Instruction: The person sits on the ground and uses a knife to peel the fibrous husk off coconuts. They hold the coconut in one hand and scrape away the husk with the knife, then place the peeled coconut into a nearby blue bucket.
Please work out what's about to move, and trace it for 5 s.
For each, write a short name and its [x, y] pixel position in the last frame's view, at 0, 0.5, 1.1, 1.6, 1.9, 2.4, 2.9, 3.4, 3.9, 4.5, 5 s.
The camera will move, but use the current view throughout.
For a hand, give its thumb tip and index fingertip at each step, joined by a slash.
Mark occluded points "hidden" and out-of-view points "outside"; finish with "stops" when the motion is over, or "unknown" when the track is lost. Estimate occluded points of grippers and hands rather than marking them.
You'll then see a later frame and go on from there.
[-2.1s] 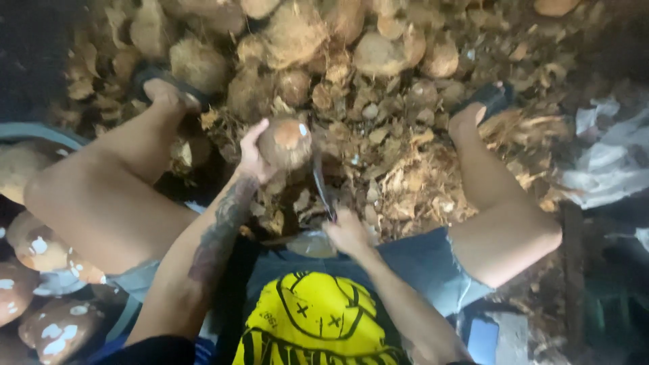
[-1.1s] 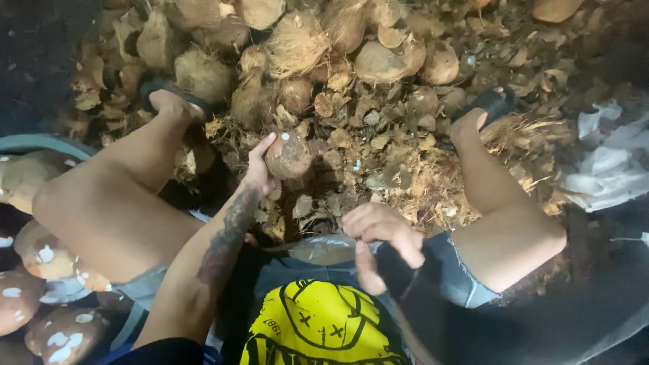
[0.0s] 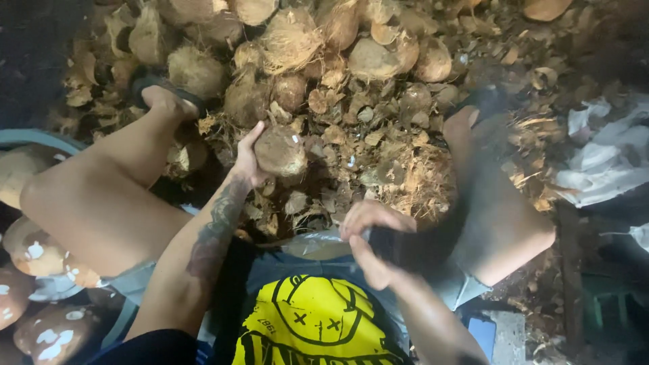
brown coconut with white patches: [280, 151] [277, 146] [274, 144] [274, 144] [283, 152] [276, 150] [282, 145] [282, 143] [284, 145] [284, 151] [286, 165]
large dark-bladed knife: [456, 223] [393, 168] [446, 247] [425, 182] [324, 193] [319, 185] [449, 308] [455, 195] [389, 162] [395, 159] [398, 171]
left hand: [261, 124]/[283, 128] [256, 110]/[280, 111] [259, 114]/[277, 117] [260, 113]/[278, 120] [273, 122]/[281, 129] [266, 122]/[279, 130] [268, 121]/[279, 124] [264, 121]/[277, 119] [263, 120]/[279, 123] [275, 126]/[290, 135] [282, 137]/[288, 141]
right hand: [348, 232]/[347, 239] [344, 223]/[344, 225] [342, 226]/[340, 229] [348, 219]/[347, 230] [321, 229]/[323, 234] [332, 227]/[336, 228] [342, 228]/[342, 233] [342, 215]/[350, 219] [343, 214]/[343, 220] [338, 216]/[341, 221] [345, 224]/[343, 230]

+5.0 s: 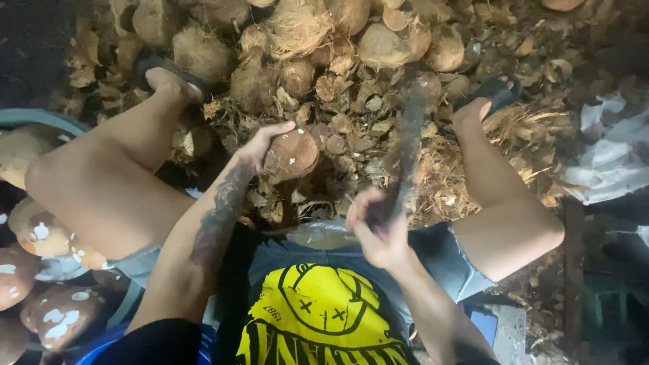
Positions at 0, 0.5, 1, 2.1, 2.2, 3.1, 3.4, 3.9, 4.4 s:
brown coconut with white patches: [291, 153] [289, 128] [290, 133] [286, 134] [286, 128] [282, 131] [276, 121] [285, 130] [294, 143]
large dark-bladed knife: [405, 162] [370, 159] [322, 171] [337, 177] [348, 161] [330, 163] [364, 161] [326, 176] [326, 173]
left hand: [287, 124]/[293, 129] [271, 105]/[278, 111] [277, 110]/[289, 107] [276, 102]/[295, 107] [273, 100]/[296, 98] [275, 108]/[287, 116] [255, 92]/[289, 99] [267, 107]/[279, 110] [287, 120]/[289, 117]
right hand: [349, 214]/[347, 220] [349, 202]/[350, 216] [326, 222]/[330, 220] [336, 212]/[337, 217] [341, 203]/[341, 209] [331, 200]/[332, 206] [346, 197]/[347, 207] [323, 217]/[325, 224] [327, 214]/[331, 222]

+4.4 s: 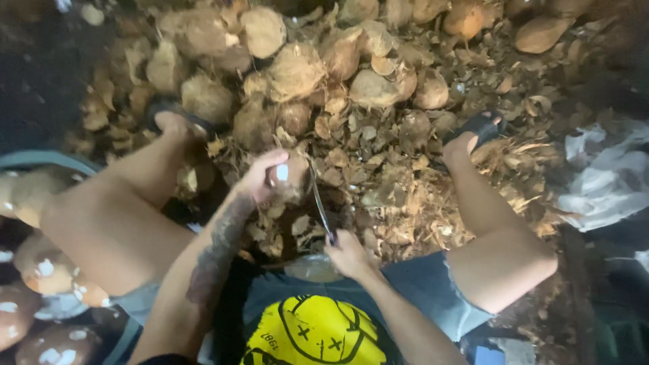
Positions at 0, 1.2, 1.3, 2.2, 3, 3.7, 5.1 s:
brown coconut with white patches: [289, 174] [282, 160] [281, 159] [276, 168] [273, 180] [281, 170] [281, 158]
large dark-bladed knife: [319, 203] [333, 211] [342, 188] [332, 196] [346, 213] [340, 201] [325, 192]
left hand: [282, 153]/[284, 151] [274, 136]/[281, 134] [266, 133]/[281, 132] [268, 147]/[282, 149] [263, 150]/[279, 154] [276, 142]/[289, 149] [271, 144]/[278, 139]
right hand: [321, 244]/[325, 251] [325, 240]/[327, 248] [334, 233]/[336, 243] [332, 233]/[335, 239] [339, 240]/[339, 246] [340, 256]/[344, 255] [319, 234]/[319, 233]

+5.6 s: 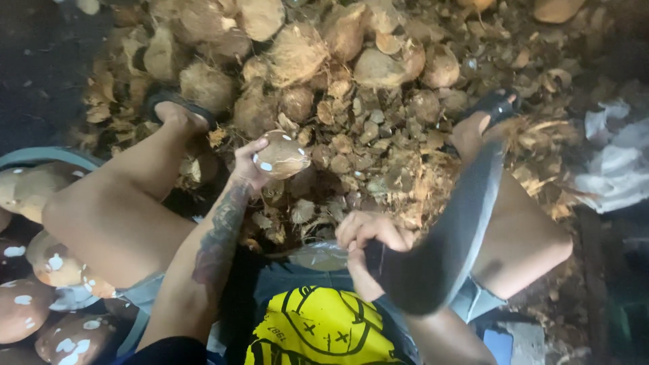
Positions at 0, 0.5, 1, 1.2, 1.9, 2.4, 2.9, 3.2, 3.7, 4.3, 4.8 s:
brown coconut with white patches: [281, 154] [279, 134] [282, 137] [285, 142] [288, 148] [291, 141] [288, 159] [295, 165] [298, 168] [295, 164] [302, 171]
large dark-bladed knife: [451, 238] [358, 188] [335, 165] [325, 200] [331, 181] [325, 173] [376, 160] [332, 177] [331, 175] [343, 167] [331, 167]
left hand: [267, 143]/[281, 129] [256, 125]/[268, 103] [262, 119]/[275, 122] [272, 121]/[278, 126] [279, 128]/[272, 125] [280, 132]/[280, 123] [276, 128]/[293, 133] [286, 144]/[293, 142] [292, 153]/[303, 144] [281, 141]/[306, 135] [306, 158]/[313, 150]
right hand: [344, 238]/[354, 244] [334, 252]/[341, 235] [323, 213]/[325, 214] [316, 223]/[319, 219] [323, 210]/[327, 212] [327, 216]/[333, 207] [346, 191]/[346, 194] [329, 209]/[332, 200] [329, 207]/[338, 208] [331, 200]/[339, 195] [322, 192]/[336, 172]

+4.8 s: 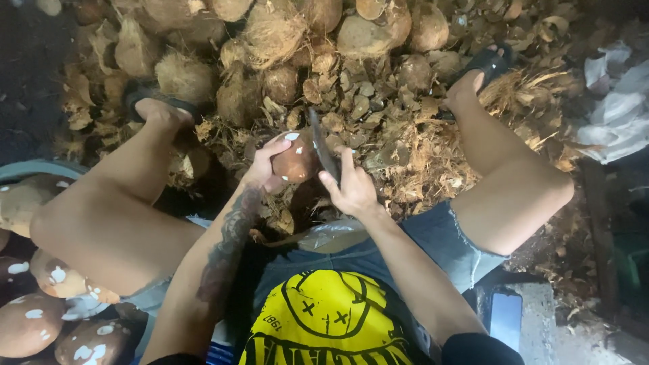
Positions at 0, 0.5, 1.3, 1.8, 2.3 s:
brown coconut with white patches: [293, 157] [296, 159] [304, 166] stops
large dark-bladed knife: [322, 149] [313, 148] [350, 156] [311, 146] [345, 144]
left hand: [295, 142]/[302, 134] [295, 148]/[303, 136] [311, 167]/[317, 139] [306, 161]/[305, 139] [306, 152]/[308, 142]
right hand: [316, 175]/[328, 153] [308, 168]/[319, 143] [342, 140]/[349, 133] [302, 162]/[311, 139] [333, 139]/[346, 128]

